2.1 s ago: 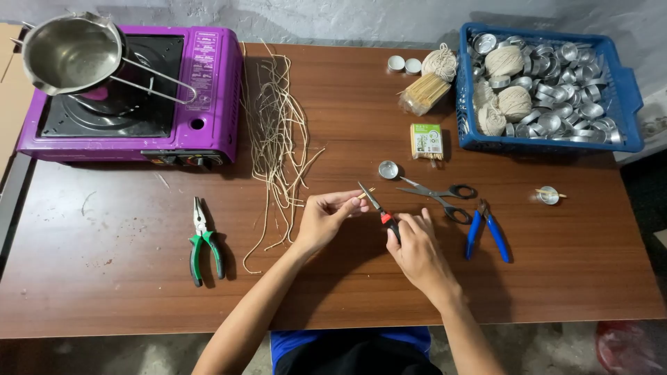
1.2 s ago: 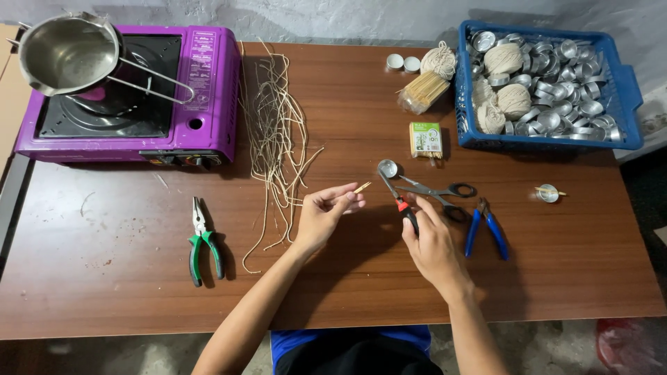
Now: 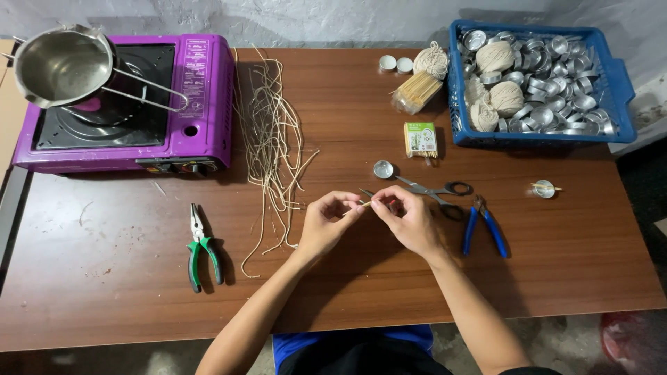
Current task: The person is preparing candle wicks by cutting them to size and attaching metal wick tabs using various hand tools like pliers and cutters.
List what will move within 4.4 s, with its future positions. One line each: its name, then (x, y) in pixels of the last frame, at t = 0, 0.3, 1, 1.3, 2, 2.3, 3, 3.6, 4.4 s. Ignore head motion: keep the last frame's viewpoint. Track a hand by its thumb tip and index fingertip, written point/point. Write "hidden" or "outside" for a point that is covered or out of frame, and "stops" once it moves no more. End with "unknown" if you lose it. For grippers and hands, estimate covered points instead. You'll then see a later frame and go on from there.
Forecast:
black-handled scissors: (436, 194) (436, 194) (436, 194) (436, 194) (436, 194) (436, 194) (436, 194) (437, 187) (362, 204)
pair of wooden toothpicks: (366, 204) (367, 205) (368, 202) (369, 201) (364, 207) (360, 204) (343, 227) stops
long waxed wick string: (299, 171) (299, 171) (299, 171) (299, 171) (299, 171) (299, 171) (310, 161) (328, 172) (340, 178)
left hand: (365, 211)/(360, 197) (361, 208)/(357, 196) (362, 205)/(356, 195) (368, 209)/(360, 192) (365, 208)/(360, 199) (354, 210)/(349, 196) (310, 169)/(305, 165) (325, 175)/(324, 172) (338, 182)/(335, 174)
right hand: (372, 204)/(372, 199) (377, 203)/(376, 201) (378, 197)/(376, 198) (382, 195)/(379, 195) (368, 211)/(363, 211) (373, 207)/(371, 206) (414, 208)/(413, 202) (449, 208)/(446, 186) (356, 238)/(354, 218)

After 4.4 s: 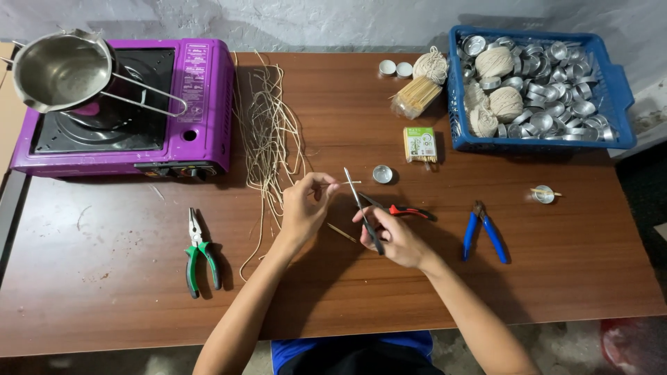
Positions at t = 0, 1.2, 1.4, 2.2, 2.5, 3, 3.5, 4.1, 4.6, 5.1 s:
black-handled scissors: (362, 210) (361, 212) (361, 212) (361, 214) (361, 213) (360, 213) (407, 197) (457, 196) (451, 192) (453, 190)
long waxed wick string: (340, 183) (346, 193) (345, 192) (346, 192) (346, 192) (344, 191) (305, 176) hidden hidden hidden
short wick piece: hidden hidden hidden hidden hidden (346, 175) (346, 175) (344, 174) (326, 172) (325, 186)
left hand: (338, 188)/(335, 180) (348, 194)/(346, 181) (348, 195)/(347, 183) (349, 194)/(347, 182) (348, 193)/(348, 182) (349, 193)/(348, 185) (313, 178)/(313, 175) (342, 177)/(341, 176) (323, 180)/(323, 170) (325, 187)/(328, 184)
right hand: (356, 244)/(354, 223) (358, 239)/(362, 232) (359, 239)/(362, 231) (357, 235)/(361, 232) (357, 235)/(359, 231) (358, 233)/(359, 231) (390, 221)/(395, 206) (467, 217)/(472, 199) (465, 211)/(462, 191) (352, 241)/(356, 232)

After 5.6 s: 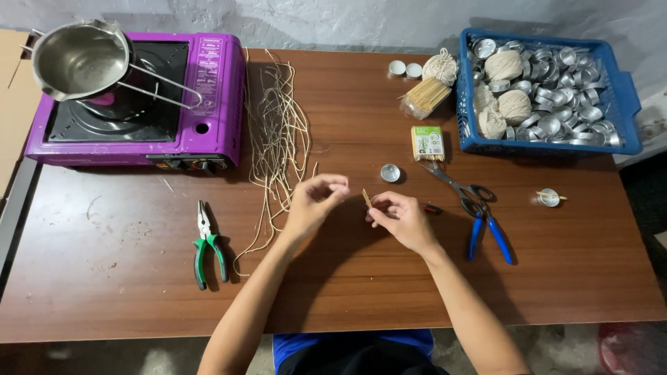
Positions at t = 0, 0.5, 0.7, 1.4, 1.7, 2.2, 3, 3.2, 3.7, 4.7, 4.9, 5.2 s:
short wick piece: (347, 189) (364, 191) (365, 191) (361, 186) (361, 190) (363, 191) (368, 196) (368, 196) (368, 205) (373, 208) (375, 210) hidden
left hand: (350, 190)/(349, 180) (367, 198)/(365, 188) (367, 197)/(364, 188) (365, 194)/(361, 186) (364, 195)/(361, 188) (364, 196)/(360, 188) (367, 205)/(349, 190) (366, 203)/(362, 187) (365, 203)/(365, 195) (371, 208)/(371, 203) stops

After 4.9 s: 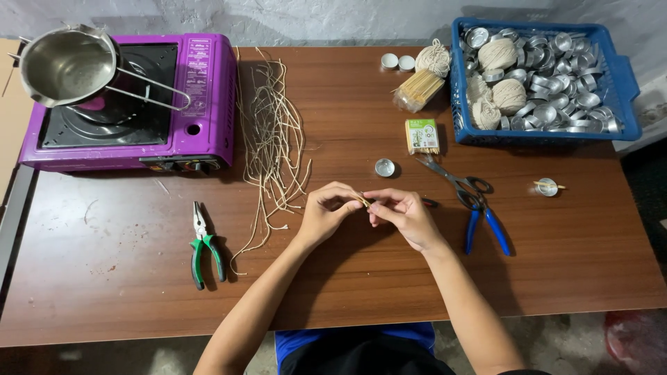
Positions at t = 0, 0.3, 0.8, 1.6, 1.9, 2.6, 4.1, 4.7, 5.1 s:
pair of wooden toothpicks: (364, 201) (361, 200) (359, 204) (357, 200) (358, 199) (364, 199) (362, 209) (376, 195) (390, 167)
short wick piece: (367, 205) hidden hidden hidden hidden hidden hidden (375, 195) hidden
left hand: (365, 204)/(362, 196) (364, 207)/(362, 195) (362, 204)/(359, 196) (363, 200)/(361, 193) (361, 198)/(359, 193) (363, 197)/(363, 196) (364, 215)/(360, 219) (368, 197)/(369, 194) (380, 170)/(380, 164)
right hand: (371, 207)/(365, 194) (373, 206)/(365, 200) (368, 209)/(362, 205) (363, 206)/(363, 200) (363, 198)/(361, 198) (367, 201)/(362, 199) (360, 212)/(359, 219) (382, 199)/(379, 192) (400, 173)/(399, 168)

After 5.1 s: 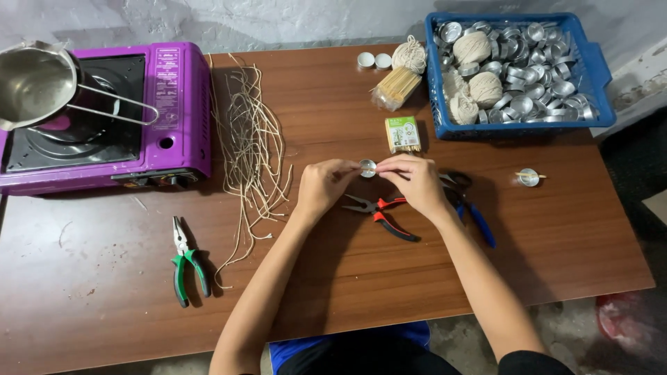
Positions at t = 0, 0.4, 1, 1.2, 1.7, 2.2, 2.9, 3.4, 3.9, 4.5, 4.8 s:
black-handled scissors: (447, 182) (447, 182) (447, 182) (447, 182) (447, 182) (447, 182) (447, 182) (447, 182) (432, 175) (461, 168) (461, 168)
pair of wooden toothpicks: (368, 169) (368, 167) (367, 167) (367, 167) (366, 167) (398, 165) (492, 168) (484, 168) stops
aluminium tealight cup: (368, 169) (368, 169) (368, 169) (368, 169) (366, 168) (398, 166) (492, 170) (484, 168) stops
left hand: (359, 172)/(358, 166) (357, 171)/(358, 165) (356, 171)/(355, 164) (356, 172)/(354, 164) (335, 161)/(340, 155) (337, 161)/(341, 159) (347, 164)/(347, 162) (348, 167)/(347, 163) (352, 168)/(351, 166) (371, 173)/(366, 173) (443, 193)/(434, 169)
right hand: (379, 174)/(377, 169) (380, 164)/(376, 164) (379, 166)/(376, 165) (382, 165)/(377, 162) (363, 181)/(372, 157) (395, 179)/(404, 158) (492, 183)/(498, 162) (483, 183)/(493, 158) (426, 203)/(442, 177) (527, 195)/(542, 162) (526, 188)/(535, 166)

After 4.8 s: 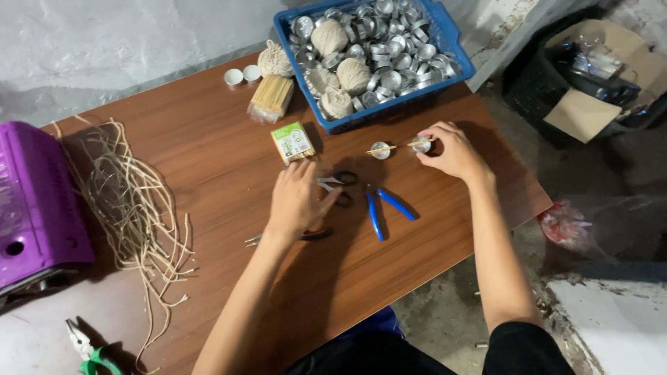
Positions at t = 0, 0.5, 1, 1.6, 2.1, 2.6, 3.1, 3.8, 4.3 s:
red and black pliers: (283, 234) (283, 234) (283, 234) (283, 234) (285, 235) (268, 257) (249, 237) (222, 205) (199, 195)
black-handled scissors: (332, 184) (332, 184) (332, 184) (332, 184) (332, 184) (300, 212) (307, 209) (253, 204) (233, 192)
blue-handled cutters: (385, 207) (385, 207) (385, 207) (385, 207) (385, 207) (383, 217) (353, 208) (294, 213) (266, 190)
pair of wooden toothpicks: (381, 149) (381, 149) (367, 151) (361, 152) stops
aluminium tealight cup: (380, 151) (378, 151) (365, 152) (359, 153) stops
aluminium tealight cup with wick holder: (421, 145) (408, 140) (398, 142) (385, 144) (382, 149) stops
left hand: (338, 195)/(322, 174) (390, 170)/(369, 144) (369, 163)/(356, 142) (362, 171)/(346, 144) (307, 253)/(305, 231) (295, 288)/(282, 273) (245, 268)/(247, 257) (255, 226)/(218, 216) (231, 219)/(208, 200)
right hand: (420, 159)/(420, 136) (410, 156)/(408, 133) (398, 158)/(397, 135) (386, 162)/(386, 133) (346, 224)/(344, 187) (324, 245)/(329, 212) (339, 233)/(359, 200) (291, 233)/(292, 210) (267, 223)/(260, 199)

